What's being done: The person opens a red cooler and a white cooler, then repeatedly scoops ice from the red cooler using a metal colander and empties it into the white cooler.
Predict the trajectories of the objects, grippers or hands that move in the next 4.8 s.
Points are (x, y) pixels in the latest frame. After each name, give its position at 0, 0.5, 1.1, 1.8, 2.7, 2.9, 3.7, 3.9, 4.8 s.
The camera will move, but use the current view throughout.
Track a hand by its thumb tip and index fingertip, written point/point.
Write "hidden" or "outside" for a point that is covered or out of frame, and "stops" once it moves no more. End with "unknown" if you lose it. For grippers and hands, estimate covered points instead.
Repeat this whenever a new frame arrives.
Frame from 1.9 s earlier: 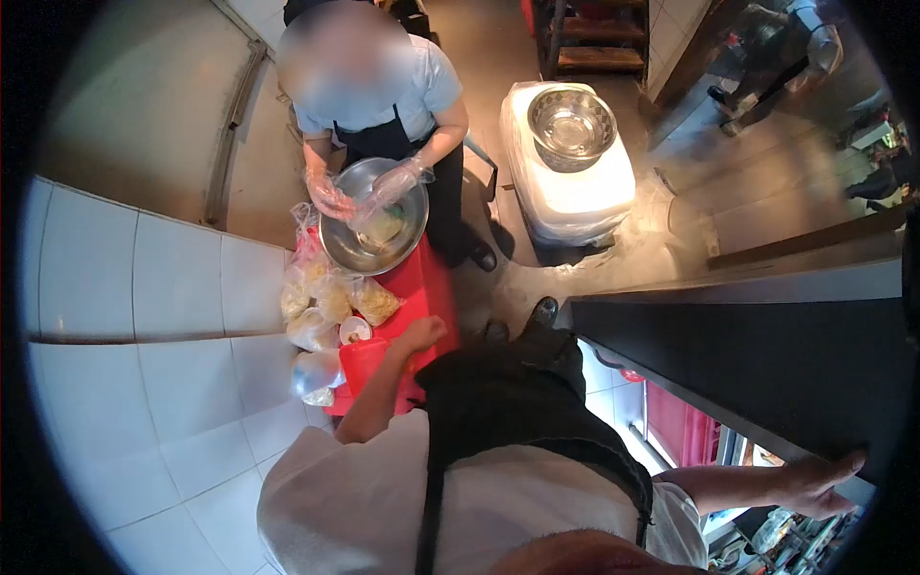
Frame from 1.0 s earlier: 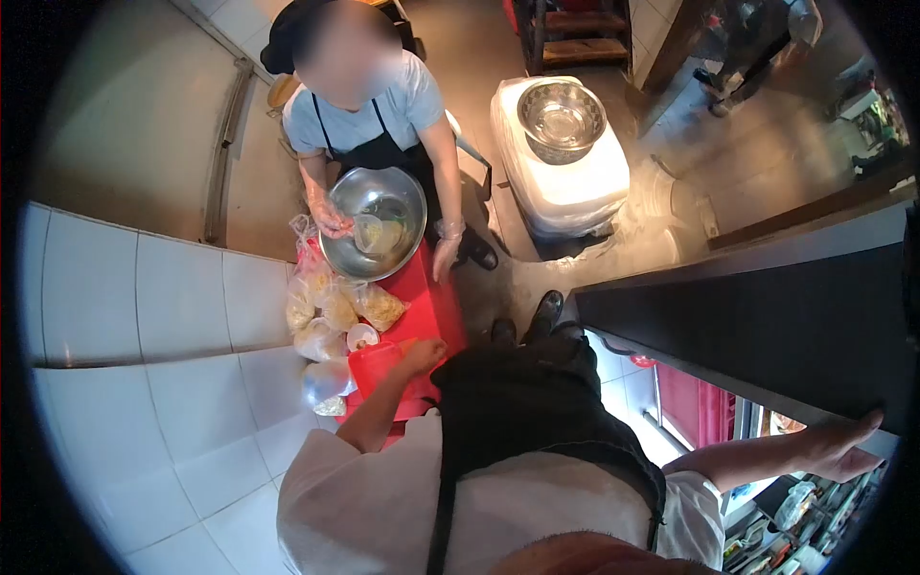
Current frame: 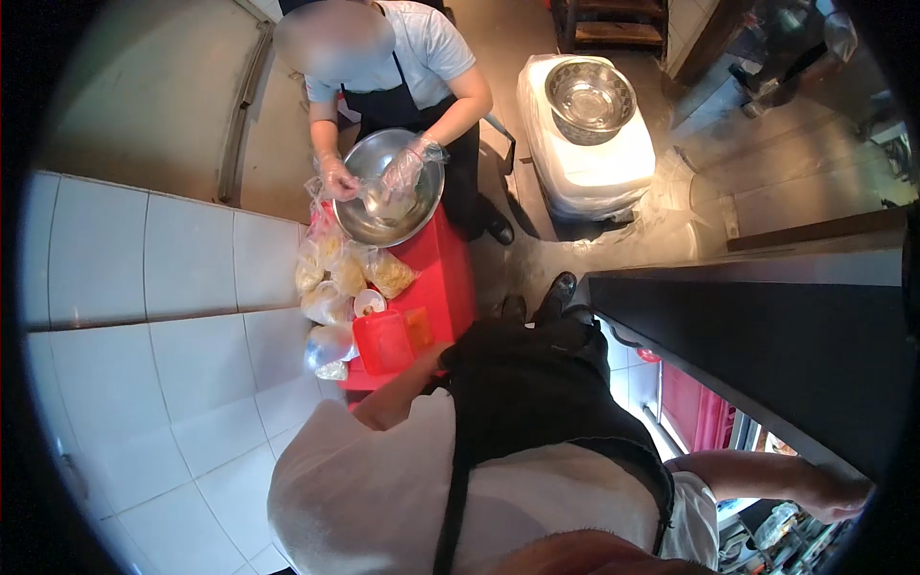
red cooler lid: hidden (356, 407) (356, 407) (356, 407) (356, 407) (412, 479) (390, 553) (383, 552) (396, 515)

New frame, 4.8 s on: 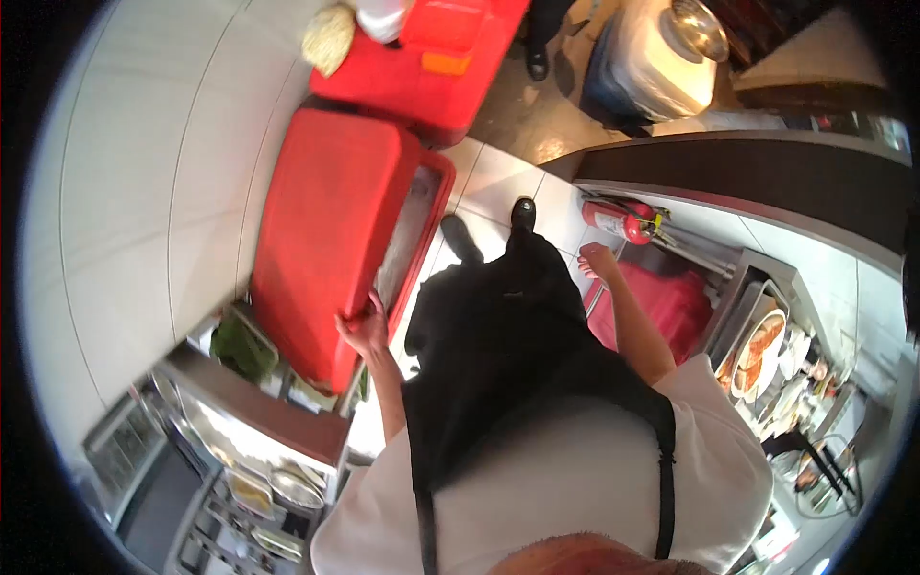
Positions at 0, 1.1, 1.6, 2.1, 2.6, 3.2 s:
red cooler lid: (328, 237) (420, 102) (420, 102) (420, 102) (420, 102) hidden
white plastic-wrapped cooler: (658, 57) (658, 57) (658, 57) (658, 57) (638, 62) (603, 74)
left hand: (337, 313)/(345, 291) (547, 105)/(542, 111) (534, 104)/(523, 106) (639, 96)/(636, 102) (637, 97)/(640, 102) (579, 88)/(579, 93)
right hand: (581, 249)/(579, 250) (651, 201)/(645, 202) (858, 289)/(854, 297) (867, 232)/(868, 252) (864, 224)/(869, 246) (865, 218)/(872, 243)

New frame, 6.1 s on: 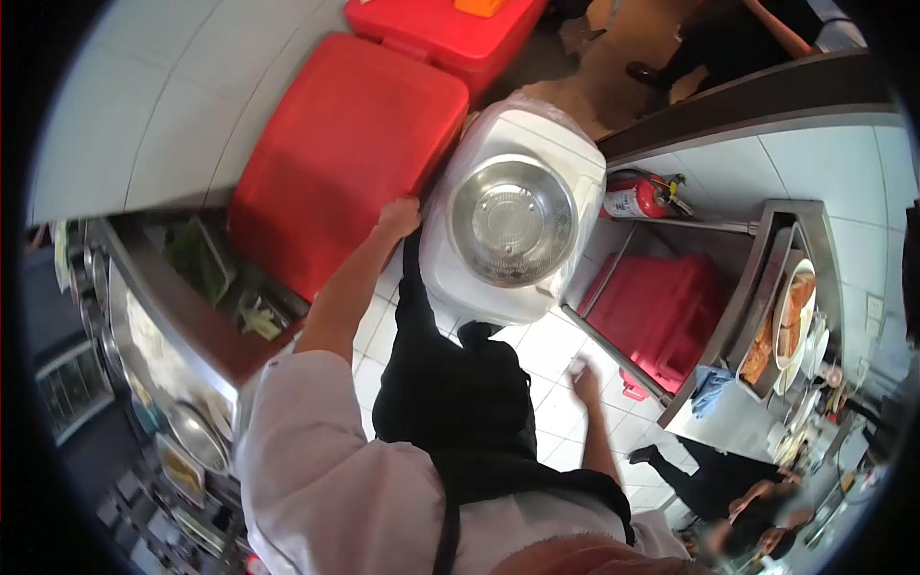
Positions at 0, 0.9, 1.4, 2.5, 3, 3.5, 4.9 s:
red cooler lid: (345, 155) (300, 137) (230, 80) (154, 143) (209, 97) stops
clear plastic bag of ice: hidden (284, 182) (284, 182) (284, 182) (284, 182) (329, 121) (353, 116)
left hand: (415, 212)/(413, 213) (352, 190)/(350, 186) (231, 95)/(236, 85) (212, 75)/(214, 48) (327, 167)/(334, 160) (292, 162)/(296, 149) (349, 216)/(351, 211)
right hand: (570, 369)/(579, 357) (518, 437)/(513, 434) (539, 401)/(538, 396) (556, 263)/(554, 260) (408, 144)/(411, 142) (402, 183)/(400, 179) (369, 193)/(369, 183)

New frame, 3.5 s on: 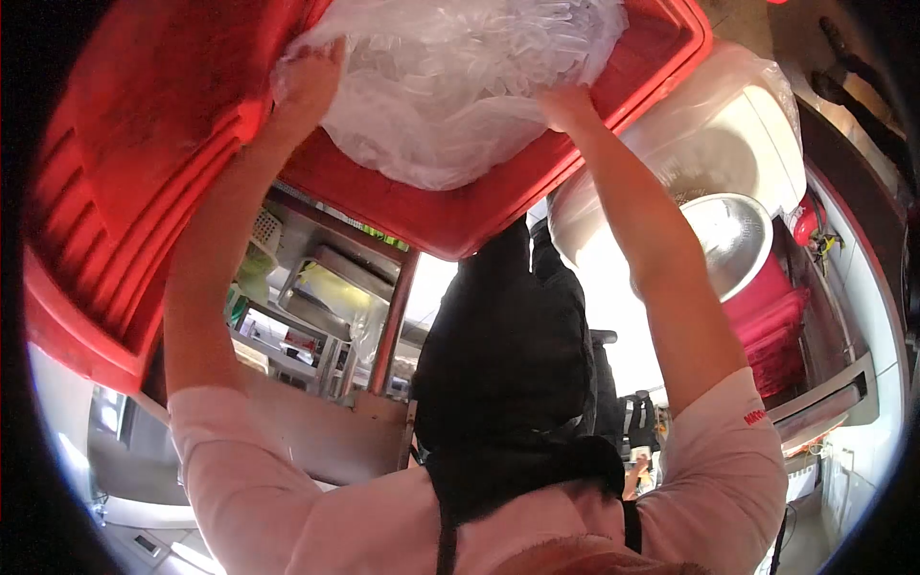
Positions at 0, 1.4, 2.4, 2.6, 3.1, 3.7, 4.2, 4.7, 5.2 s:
red cooler lid: (122, 172) (122, 172) (122, 172) (122, 172) (122, 172) (122, 172) (122, 172) (103, 74) (121, 177)
clear plastic bag of ice: (453, 79) (509, 65) (482, 183) stops
left hand: (334, 66)/(339, 39) (470, 191)/(470, 174) (587, 326)/(583, 316) (644, 301)/(639, 284) (844, 393)/(875, 324) (538, 236)/(515, 204) (767, 290)/(775, 253) unknown
right hand: (551, 108)/(546, 95) (529, 207)/(528, 179) (635, 349)/(637, 350) (611, 377)/(604, 372) (674, 384)/(674, 371) (650, 377)/(648, 367) (654, 378)/(651, 368) (630, 390)/(630, 379) (627, 401)/(626, 388)

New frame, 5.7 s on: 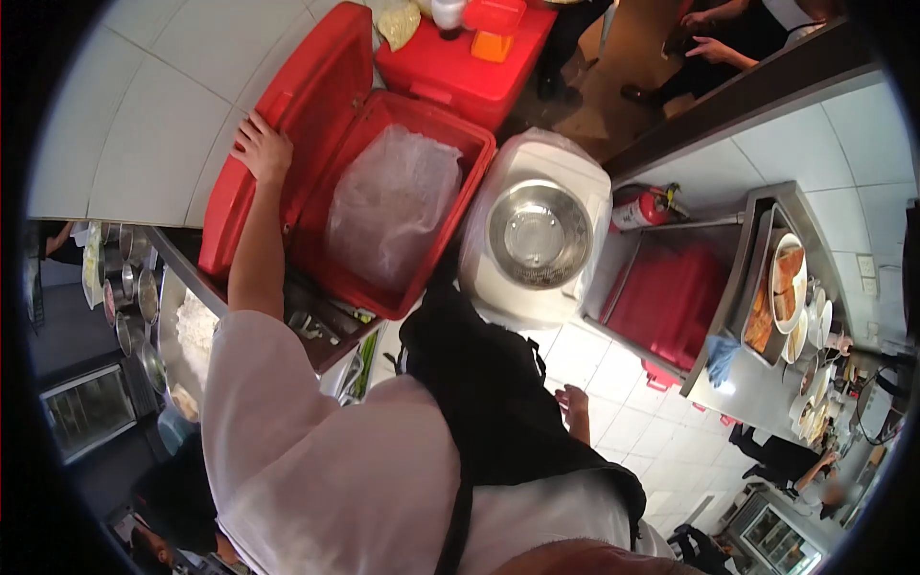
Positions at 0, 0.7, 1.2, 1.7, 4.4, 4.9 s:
red cooler lid: (295, 129) (345, 156) (387, 189) (374, 181) stops
white plastic-wrapped cooler: (538, 227) (538, 227) (538, 227) (538, 227) hidden (541, 190)
metal colander: (539, 233) (539, 233) (539, 233) (539, 233) hidden (536, 189)
left hand: (279, 130)/(253, 111) (359, 180)/(335, 143) (417, 229)/(395, 205) (403, 293)/(400, 296) unknown
right hand: (568, 386)/(565, 384) (573, 371)/(571, 369) (575, 395)/(570, 393) (717, 271)/(715, 268) unknown

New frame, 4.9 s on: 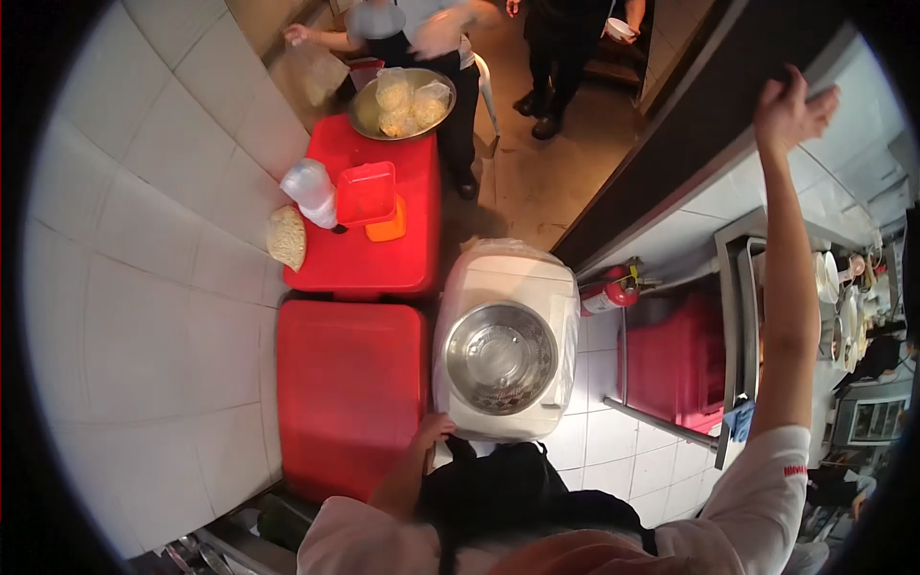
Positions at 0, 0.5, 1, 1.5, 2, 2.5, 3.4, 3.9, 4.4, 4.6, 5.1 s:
white plastic-wrapped cooler: (506, 341) (507, 199) stops
metal colander: (500, 359) (503, 175) stops
left hand: (447, 414)/(450, 417) (445, 449)/(445, 449) (451, 492)/(447, 490) (419, 435)/(419, 437) (421, 417)/(423, 422) (408, 406)/(411, 408) (417, 335)/(424, 335) (476, 205)/(478, 209) (403, 238)/(411, 240) (345, 246)/(355, 248) (326, 197)/(344, 199)
right hand: (778, 78)/(786, 64) (787, 86)/(795, 72) (783, 84)/(792, 71) (776, 76)/(784, 65) (773, 73)/(783, 64) (778, 78)/(787, 65) (775, 72)/(782, 67) (782, 84)/(788, 79) (789, 90)/(790, 86) (591, 39)/(593, 35) (375, 179)/(388, 187)

